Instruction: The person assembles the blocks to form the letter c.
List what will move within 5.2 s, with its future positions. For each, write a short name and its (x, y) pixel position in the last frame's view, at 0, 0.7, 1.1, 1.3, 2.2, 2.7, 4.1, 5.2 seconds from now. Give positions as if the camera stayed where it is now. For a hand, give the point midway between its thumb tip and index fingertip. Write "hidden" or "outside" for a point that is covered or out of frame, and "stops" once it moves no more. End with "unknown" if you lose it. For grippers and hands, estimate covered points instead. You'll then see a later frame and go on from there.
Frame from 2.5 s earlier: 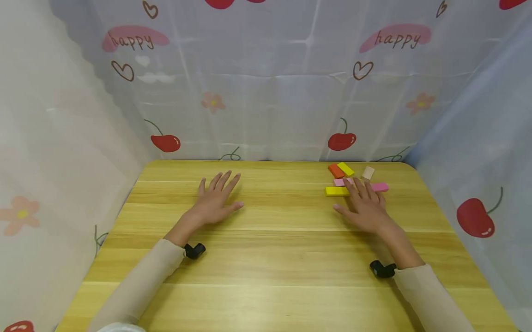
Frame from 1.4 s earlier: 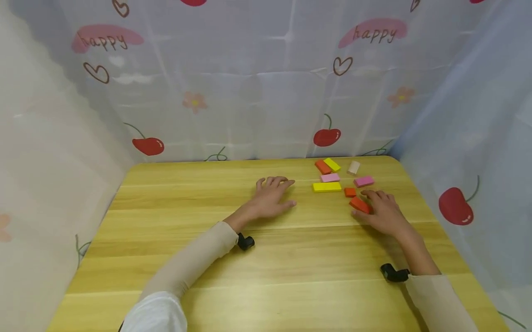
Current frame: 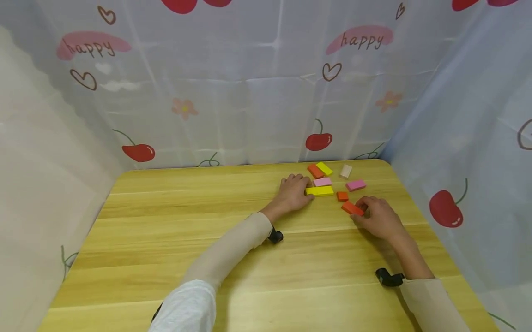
long yellow block: (320, 191) (316, 193) (307, 194) (300, 194) (275, 192) (257, 196) (206, 207) (203, 214)
red-orange rectangular block: (353, 209) (351, 208) (347, 207) (345, 205) (328, 201) (314, 197) (270, 195) (245, 195)
left hand: (314, 192) (310, 194) (301, 196) (294, 196) (271, 196) (253, 200) (205, 215) (202, 225)
right hand: (355, 212) (355, 211) (351, 209) (348, 206) (332, 203) (318, 199) (275, 196) (249, 195)

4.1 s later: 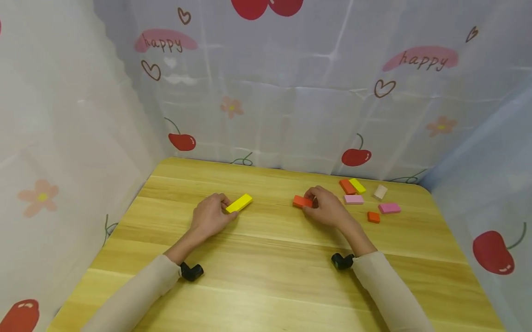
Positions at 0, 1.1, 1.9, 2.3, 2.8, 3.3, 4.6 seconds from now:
red-orange rectangular block: (303, 202) (278, 198) (266, 194) (261, 193) (255, 194) (253, 194) (250, 194)
right hand: (307, 204) (281, 198) (270, 194) (264, 193) (258, 193) (256, 192) (253, 193)

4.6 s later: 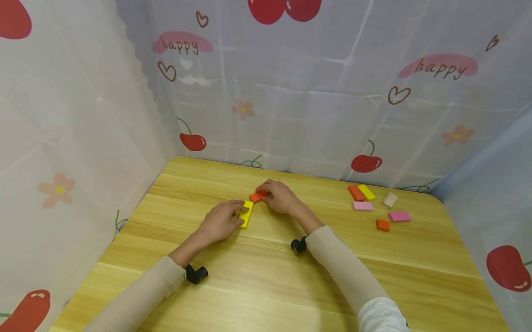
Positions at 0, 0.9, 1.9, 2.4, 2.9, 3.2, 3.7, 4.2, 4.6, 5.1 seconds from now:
light pink block: (363, 206) (363, 206) (363, 206) (363, 206) (364, 206) (362, 207) (357, 203) (348, 202) (340, 201) (330, 199)
right hand: (262, 195) (289, 195) (354, 200) (366, 202) (365, 207) (364, 207) (359, 205) (349, 204) (343, 203) (332, 202)

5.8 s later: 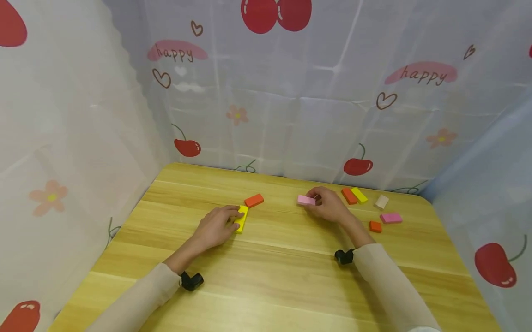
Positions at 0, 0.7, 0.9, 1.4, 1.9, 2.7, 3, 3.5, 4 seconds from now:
light pink block: (307, 200) (296, 200) (293, 199) (285, 199) (279, 199) (275, 197) stops
right hand: (308, 202) (299, 201) (295, 201) (287, 200) (282, 200) (277, 200) stops

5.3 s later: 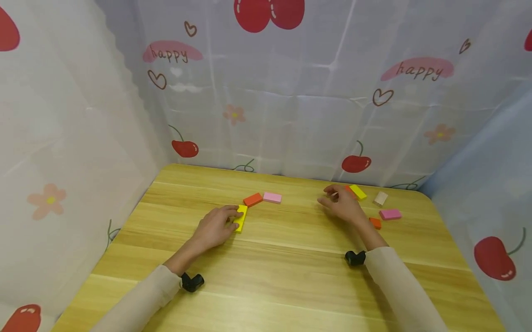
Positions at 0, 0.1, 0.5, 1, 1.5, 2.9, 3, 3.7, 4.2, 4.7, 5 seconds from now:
red-orange rectangular block: (347, 189) (347, 189) (347, 189) (348, 192) (348, 193) (335, 195) (335, 196) (328, 198) (320, 198) (313, 200) (309, 201)
right hand: (324, 195) (331, 193) (351, 193) (352, 197) (353, 197) (340, 198) (340, 199) (333, 201) (326, 203) (319, 204) (314, 205)

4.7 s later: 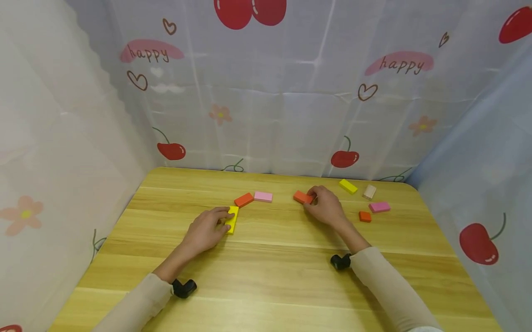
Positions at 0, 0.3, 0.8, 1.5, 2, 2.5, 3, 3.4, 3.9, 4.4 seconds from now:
red-orange rectangular block: (303, 197) (299, 199) (290, 200) (284, 201) stops
right hand: (309, 201) (305, 202) (295, 203) (289, 204) (288, 205) (286, 205) (305, 204) (332, 196) (353, 188) (356, 189)

